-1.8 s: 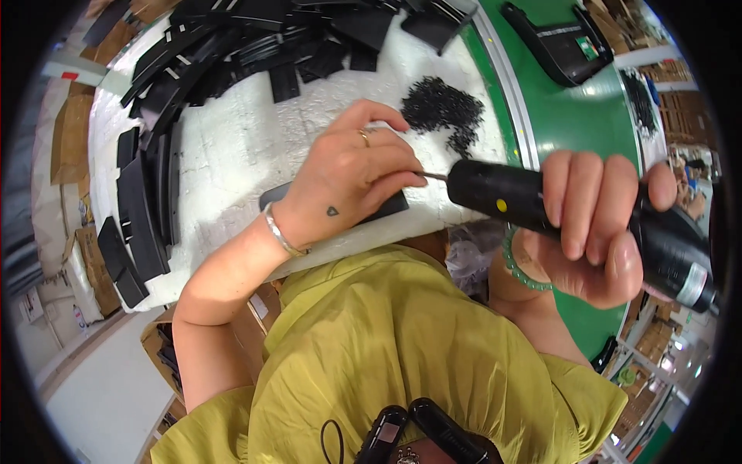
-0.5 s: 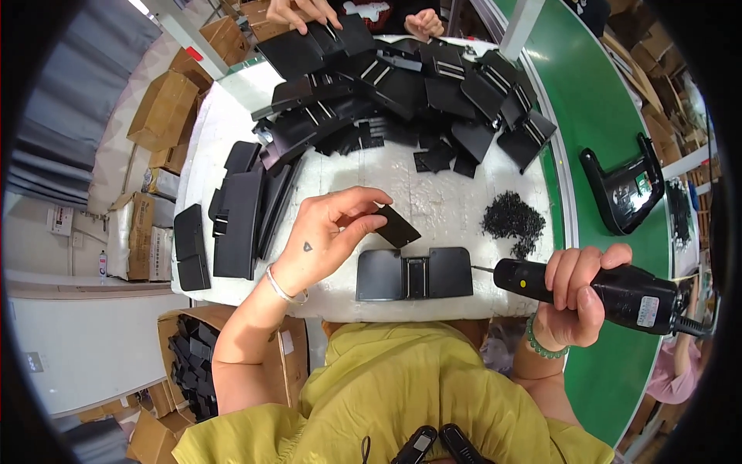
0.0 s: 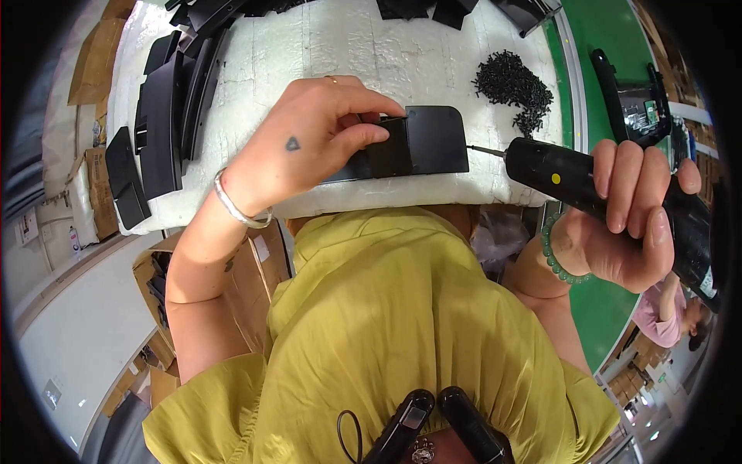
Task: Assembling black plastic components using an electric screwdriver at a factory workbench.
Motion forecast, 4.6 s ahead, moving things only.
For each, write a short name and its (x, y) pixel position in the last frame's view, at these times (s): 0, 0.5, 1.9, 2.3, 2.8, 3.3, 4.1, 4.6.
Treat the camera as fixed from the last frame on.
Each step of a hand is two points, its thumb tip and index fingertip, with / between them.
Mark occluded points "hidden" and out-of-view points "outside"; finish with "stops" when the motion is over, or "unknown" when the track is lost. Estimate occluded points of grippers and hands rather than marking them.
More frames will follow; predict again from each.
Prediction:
black electric screwdriver: (620, 209) (652, 199) (646, 114) (538, 37) (481, 29) (625, 36) (643, 127) (685, 227)
wide black plastic panel: (388, 145) (388, 145) (377, 104) (386, 107) (397, 115) (365, 115) (386, 119) (386, 119)
small black cover plate: (390, 146) (388, 148) (379, 101) (390, 107) (378, 111) (364, 115) hidden hidden
left hand: (373, 132)/(391, 112) (385, 143)/(404, 114) (387, 108)/(378, 74) (393, 109)/(387, 76) (410, 119)/(398, 90) (366, 124)/(365, 86) (441, 104)/(444, 70) (471, 115)/(475, 106)
right hand: (656, 231)/(685, 176) (642, 199)/(659, 158) unknown

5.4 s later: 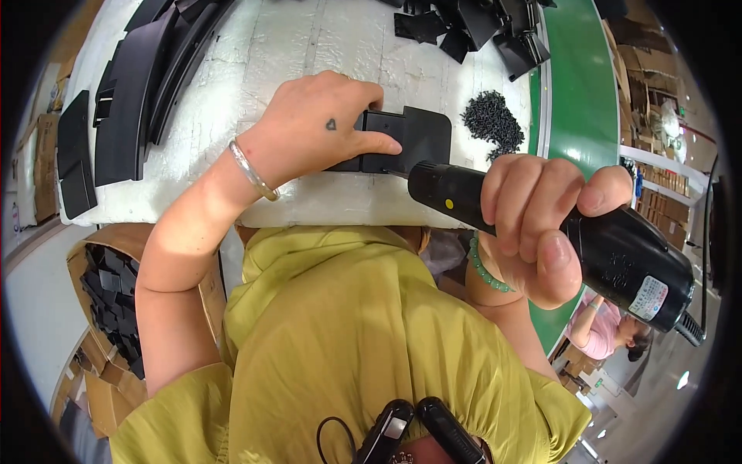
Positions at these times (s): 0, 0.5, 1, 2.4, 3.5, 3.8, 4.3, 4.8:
black electric screwdriver: (556, 232) (524, 256) (624, 246) (522, 135) (573, 205) (575, 217) (613, 191) (600, 153)
wide black plastic panel: (377, 142) (380, 148) (399, 59) (58, 183) hidden hidden hidden hidden
small black cover plate: (381, 142) (388, 148) (396, 71) (58, 169) hidden hidden hidden hidden
wide black plastic panel: hidden hidden hidden hidden outside outside (374, 166) (374, 166)
left hand: (386, 140)/(372, 99) (397, 150)/(376, 116) (417, 74)/(393, 34) (70, 192)/(76, 186) outside outside (371, 203)/(409, 133) (438, 128)/(452, 107)
right hand: (550, 253)/(599, 194) (449, 264)/(531, 224) (641, 269)/(668, 199) (538, 103)/(518, 55) (567, 193)/(570, 158) (571, 208)/(576, 172) (619, 178)/(632, 150) (597, 124)/(611, 110)

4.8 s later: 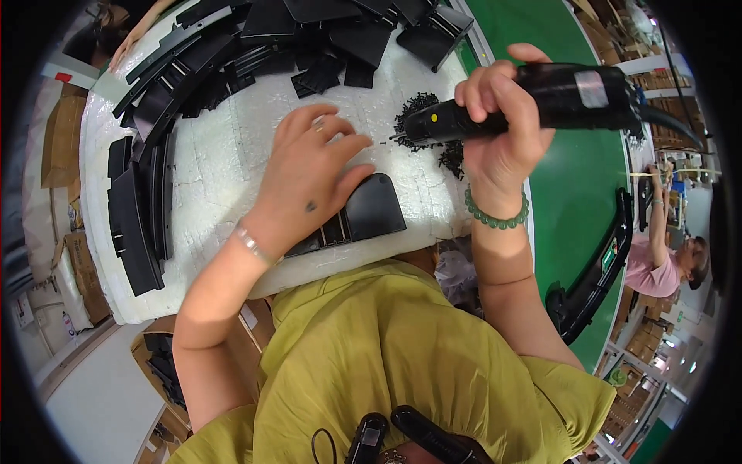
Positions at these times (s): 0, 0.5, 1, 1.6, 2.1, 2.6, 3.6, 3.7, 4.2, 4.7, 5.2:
black electric screwdriver: (524, 107) (588, 181) (580, 234) (582, 237) (591, 224) (579, 213) (574, 203) (574, 203) (574, 211) (569, 207) (559, 200)
wide black plastic panel: (336, 218) (336, 218) (336, 218) (336, 218) (336, 218) (336, 218) (336, 218) (336, 218) (324, 231) stops
small black cover plate: hidden hidden hidden hidden (308, 95) (326, 222) (327, 231) (325, 232) (322, 233) (298, 219) (324, 228)
left hand: (363, 167)/(365, 142) (394, 145)/(402, 146) (385, 145)/(415, 160) (394, 207)/(435, 178) (303, 108)/(314, 83) (317, 213)/(314, 188) (322, 218)/(331, 199) (319, 217)/(327, 193) (312, 270)/(333, 219) (303, 244)/(306, 190) (316, 216)/(310, 217)
right hand: (500, 77)/(514, 47) (632, 199)/(657, 135) (621, 282)/(667, 229) (629, 293)/(676, 250) (637, 255)/(677, 198) (637, 244)/(628, 246) (637, 227)/(624, 236) (634, 225)/(624, 235) (628, 235)/(621, 243) (624, 225)/(624, 224) (622, 214)/(615, 224)

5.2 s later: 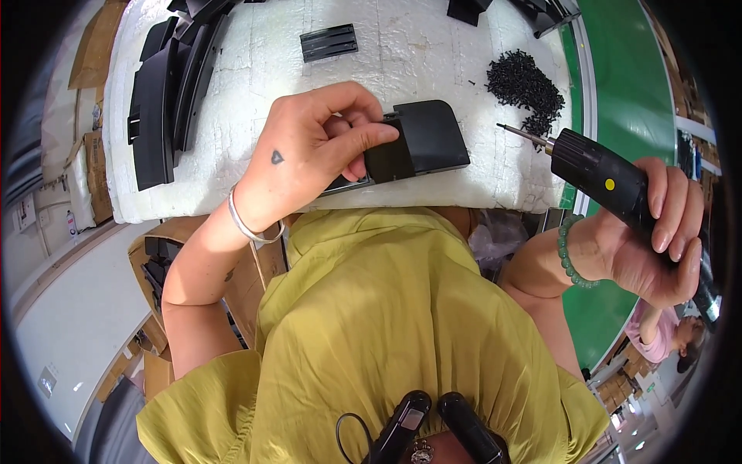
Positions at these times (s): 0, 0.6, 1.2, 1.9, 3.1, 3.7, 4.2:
black electric screwdriver: (643, 211) (642, 213) (642, 211) (654, 225) (663, 254) (656, 242) (588, 176)
wide black plastic panel: (388, 147) (388, 147) (388, 147) (392, 174) (385, 95) (402, 133) (404, 138)
small black cover plate: (388, 148) (386, 146) (388, 154) (388, 175) (382, 97) (402, 134) (406, 138)
left hand: (383, 133)/(375, 132) (378, 130)/(379, 119) (386, 143)/(381, 100) (386, 187)/(383, 130) (376, 122)/(391, 67) (401, 159)/(406, 118) (417, 137)/(410, 108)

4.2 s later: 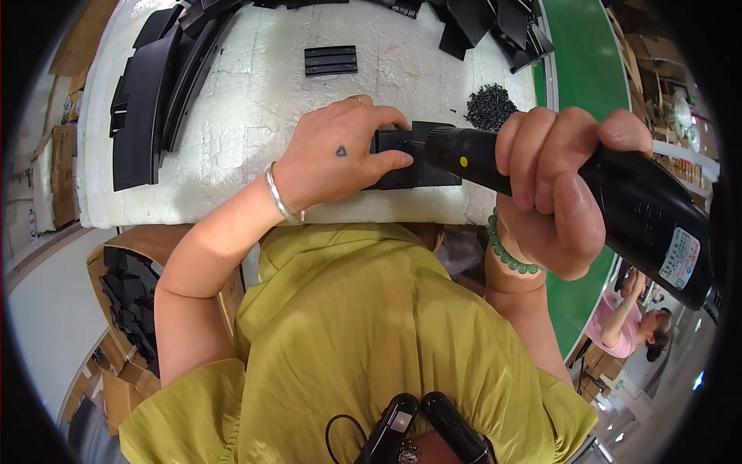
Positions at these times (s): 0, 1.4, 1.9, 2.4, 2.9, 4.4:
black electric screwdriver: (574, 191) (499, 156) (622, 153) (598, 142) (632, 224) (523, 226)
wide black plastic panel: (394, 158) (385, 159) (380, 158) (396, 142) (396, 142) (389, 146)
small black cover plate: (395, 158) hidden (379, 162) (392, 145) hidden (395, 149)
left hand: (404, 158)/(398, 130) (405, 161)/(398, 134) (383, 164)/(388, 133) (409, 127)/(411, 87) (465, 137)/(469, 130) (400, 155)/(402, 115)
right hand: (574, 190)/(621, 97) (488, 154)/(526, 105) (652, 148)/(669, 120) (603, 117)/(620, 104) (662, 248)/(690, 222) (487, 244)/(554, 210)

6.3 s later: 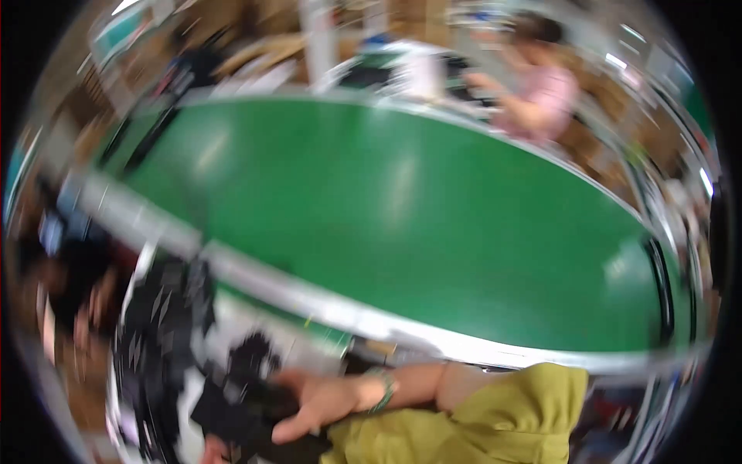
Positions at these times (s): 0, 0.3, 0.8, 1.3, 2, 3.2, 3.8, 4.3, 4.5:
black electric screwdriver: hidden (266, 383) (222, 399) (229, 374) (252, 324) (228, 404) (247, 403) (241, 393) (247, 412)
wide black plastic panel: (249, 420) (243, 408) outside outside outside stops
wide black plastic panel: hidden hidden hidden hidden (267, 438) (277, 425) stops
left hand: (207, 461)/(212, 431) (257, 453)/(250, 432) outside (145, 410)/(120, 384) (269, 463)/(236, 436) (246, 411)/(239, 404) (236, 430)/(211, 409) (208, 437)/(194, 428) (215, 438)/(204, 427)
right hand: (280, 434)/(258, 400) (266, 411)/(242, 364) (214, 412)/(200, 379) (228, 411)/(214, 379) (241, 316)/(221, 282) (221, 435)/(198, 404) (220, 430)/(212, 407) (236, 385)/(194, 351) (243, 404)/(196, 372)

